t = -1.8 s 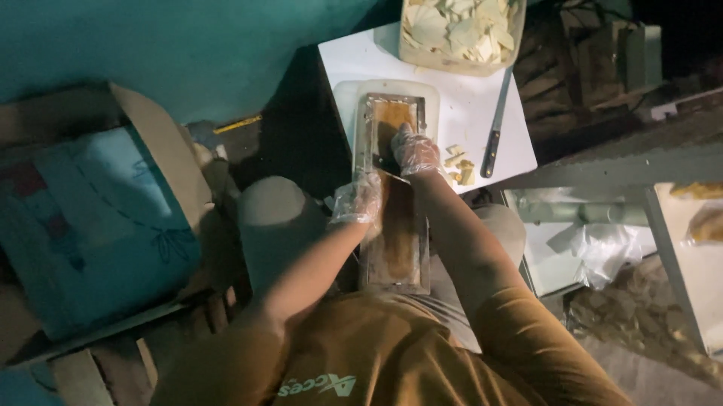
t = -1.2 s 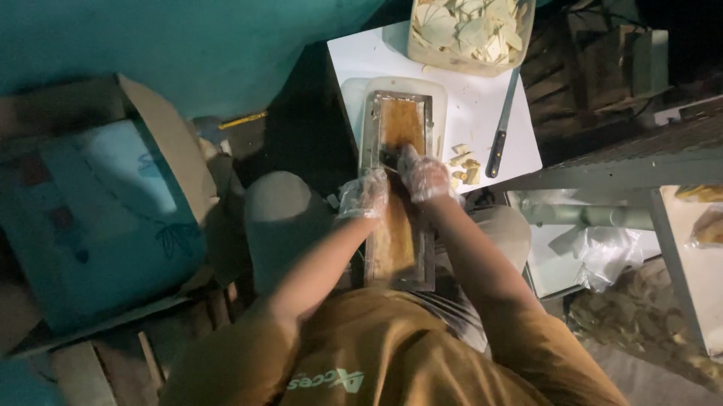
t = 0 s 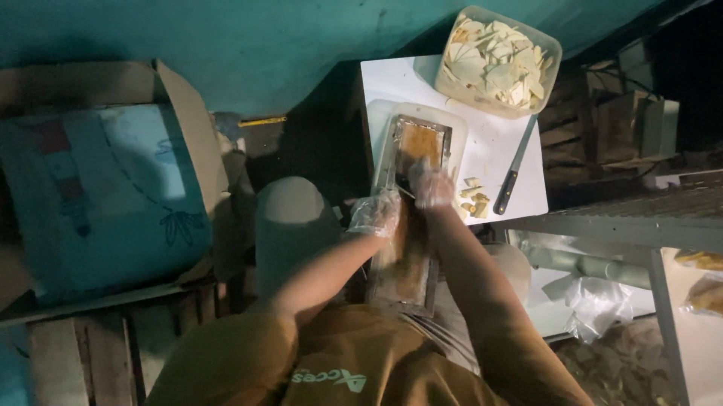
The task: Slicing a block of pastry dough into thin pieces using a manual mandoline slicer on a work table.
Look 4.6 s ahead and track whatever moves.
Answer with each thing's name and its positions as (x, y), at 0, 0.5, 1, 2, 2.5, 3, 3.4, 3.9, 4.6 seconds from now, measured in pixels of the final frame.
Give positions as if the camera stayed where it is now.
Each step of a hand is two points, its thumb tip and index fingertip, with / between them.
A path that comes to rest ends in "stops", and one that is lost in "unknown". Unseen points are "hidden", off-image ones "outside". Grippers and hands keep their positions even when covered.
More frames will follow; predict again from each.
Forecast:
left hand: (379, 206)/(383, 193) (380, 199)/(371, 196) (384, 211)/(384, 197) (368, 196)/(378, 187) (377, 204)/(375, 196) (385, 207)/(384, 195) (383, 209)/(381, 199) (386, 204)/(386, 193) (393, 198)/(390, 203)
right hand: (415, 174)/(418, 170) (416, 155)/(419, 161) (401, 269)/(406, 254) (408, 163)/(413, 158) (399, 202)/(404, 181) (397, 268)/(405, 257) (399, 201)/(412, 202) (406, 163)/(414, 164) (404, 251)/(411, 231)

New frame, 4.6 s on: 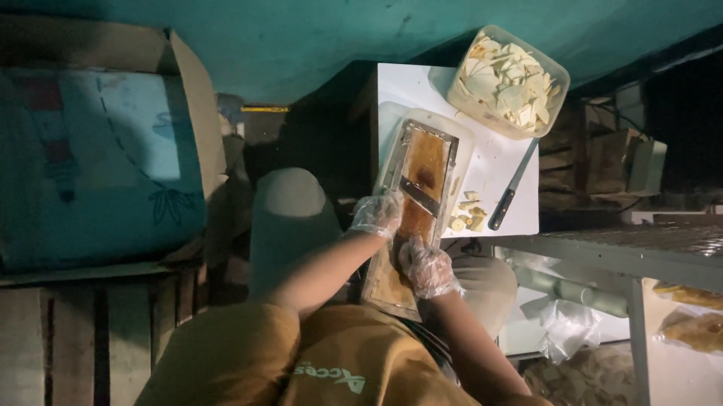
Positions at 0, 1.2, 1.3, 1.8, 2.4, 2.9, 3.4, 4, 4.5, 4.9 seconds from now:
right hand: (401, 253)/(410, 234) (423, 158)/(430, 159) (425, 154)/(433, 152) (420, 174)/(427, 169) (421, 266)/(414, 250) (402, 281)/(408, 259) (406, 241)/(419, 225) (418, 193)/(425, 196) (423, 169)/(421, 192) (421, 172)/(422, 183)

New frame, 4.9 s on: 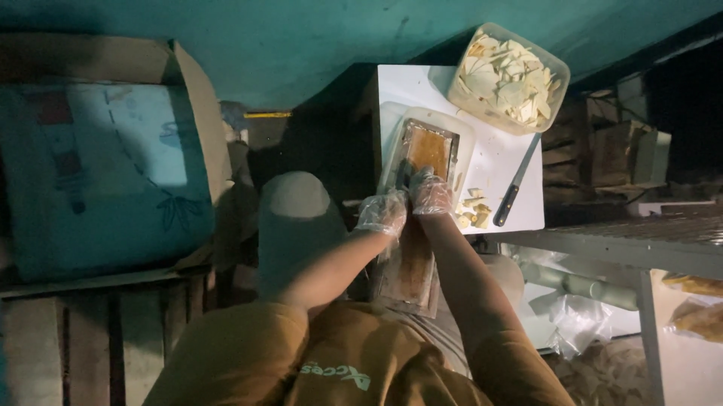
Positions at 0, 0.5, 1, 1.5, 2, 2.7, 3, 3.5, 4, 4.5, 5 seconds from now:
wooden mandoline slicer: (417, 214) (423, 215) (424, 229) (427, 230) (424, 216) (424, 217) (425, 217) (425, 216) (428, 219) (426, 218) (434, 211)
pale dough chunk: hidden hidden hidden hidden hidden hidden hidden (430, 175) (432, 173) (427, 196) (430, 192)
left hand: (410, 191)/(401, 197) (413, 201)/(405, 203) (414, 208)/(405, 202) (413, 213)/(401, 204) (404, 218)/(401, 204) (407, 201)/(402, 203) (407, 207)/(401, 198) (411, 201)/(403, 198) (413, 198)/(406, 201) (413, 205)/(404, 200) (433, 199)/(433, 178)
right hand: (422, 168)/(424, 179) (440, 171)/(445, 163) (426, 165)/(436, 157) (436, 173)/(440, 161) (422, 212)/(433, 212) (423, 183)/(427, 198) (428, 177)/(428, 192) (428, 174)/(429, 184) (428, 181)/(433, 181) (422, 202)/(437, 193) (419, 196)/(440, 176)

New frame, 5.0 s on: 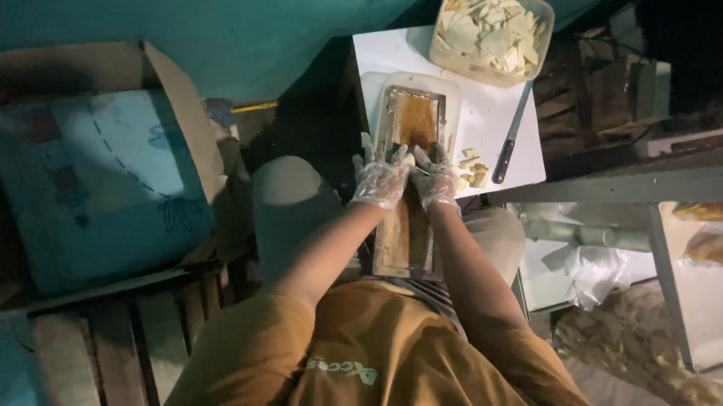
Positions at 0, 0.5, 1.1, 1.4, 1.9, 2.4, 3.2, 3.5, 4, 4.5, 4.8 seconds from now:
pale dough chunk: (408, 160) (406, 158) (410, 149) (407, 146) (407, 150) (406, 158) (407, 193) (407, 202) stops
left hand: (410, 166)/(408, 145) (412, 155)/(411, 143) (415, 144)/(411, 133) (407, 148)/(405, 135) (409, 152)/(406, 138) (403, 162)/(403, 143) (400, 199)/(404, 180) (396, 201)/(404, 186) (401, 208)/(406, 192) stops
right hand: (399, 167)/(418, 144) (408, 165)/(415, 146) (408, 152)/(414, 137) (406, 151)/(410, 135) (405, 154)/(409, 136) (404, 162)/(409, 143) (407, 205)/(410, 179) (404, 216)/(410, 186) (402, 224)/(419, 190) (415, 220)/(417, 204) (411, 226)/(412, 214)

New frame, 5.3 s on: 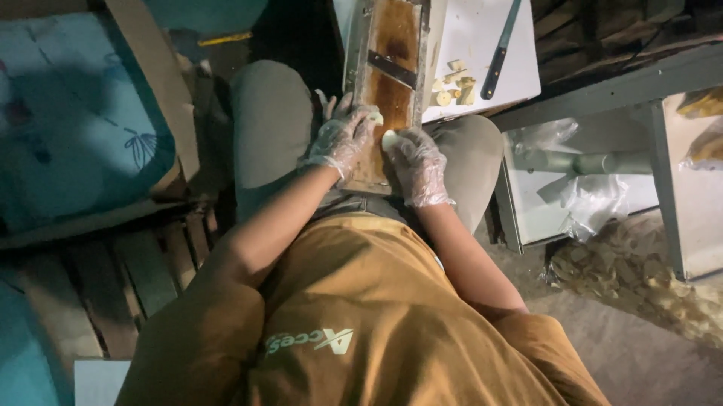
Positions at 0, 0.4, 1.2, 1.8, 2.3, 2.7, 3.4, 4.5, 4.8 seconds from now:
pale dough chunk: (376, 117) (385, 133) (388, 136) (393, 130) (399, 131) (405, 134) (408, 141) hidden hidden
thin pale dough slice: (390, 140) (407, 104) (409, 83) (407, 78) hidden hidden hidden hidden hidden
left hand: (372, 122)/(371, 111) (385, 139)/(389, 118) (387, 139)/(390, 123) (385, 136)/(389, 121) (394, 137)/(395, 123) (400, 140)/(402, 127) (400, 143)/(401, 132) (397, 145)/(398, 136) (402, 146)/(399, 140)
right hand: (389, 151)/(391, 140) (402, 106)/(408, 103) (399, 92)/(405, 87) (392, 83)/(401, 78) (407, 92)/(409, 85) (405, 88)/(409, 82) (404, 89)/(412, 86) (394, 94)/(409, 91) (400, 92)/(415, 91)

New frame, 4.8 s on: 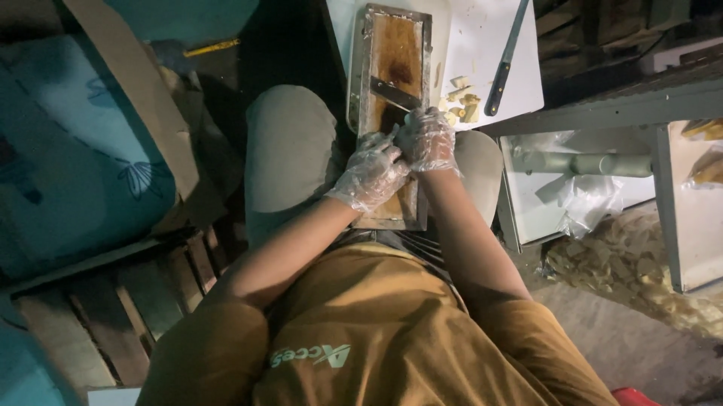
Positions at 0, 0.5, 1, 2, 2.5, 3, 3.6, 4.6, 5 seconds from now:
pale dough chunk: hidden hidden hidden (409, 163) (397, 161) (398, 150) (401, 128) (400, 104) (401, 100)
left hand: (408, 174)/(405, 168) (410, 188)/(405, 175) (421, 187)/(410, 181) (407, 164)/(400, 161) (389, 159)/(401, 142) (396, 152)/(393, 148) (402, 127)/(394, 124) (405, 97)/(391, 94) (403, 94)/(384, 89)
right hand: (403, 115)/(418, 113) (405, 135)/(416, 129) (427, 115)/(433, 116) (422, 160)/(416, 159) (401, 169)/(408, 160) (399, 161)/(405, 150) (403, 134)/(409, 125) (402, 104)/(405, 98) (401, 100)/(405, 96)

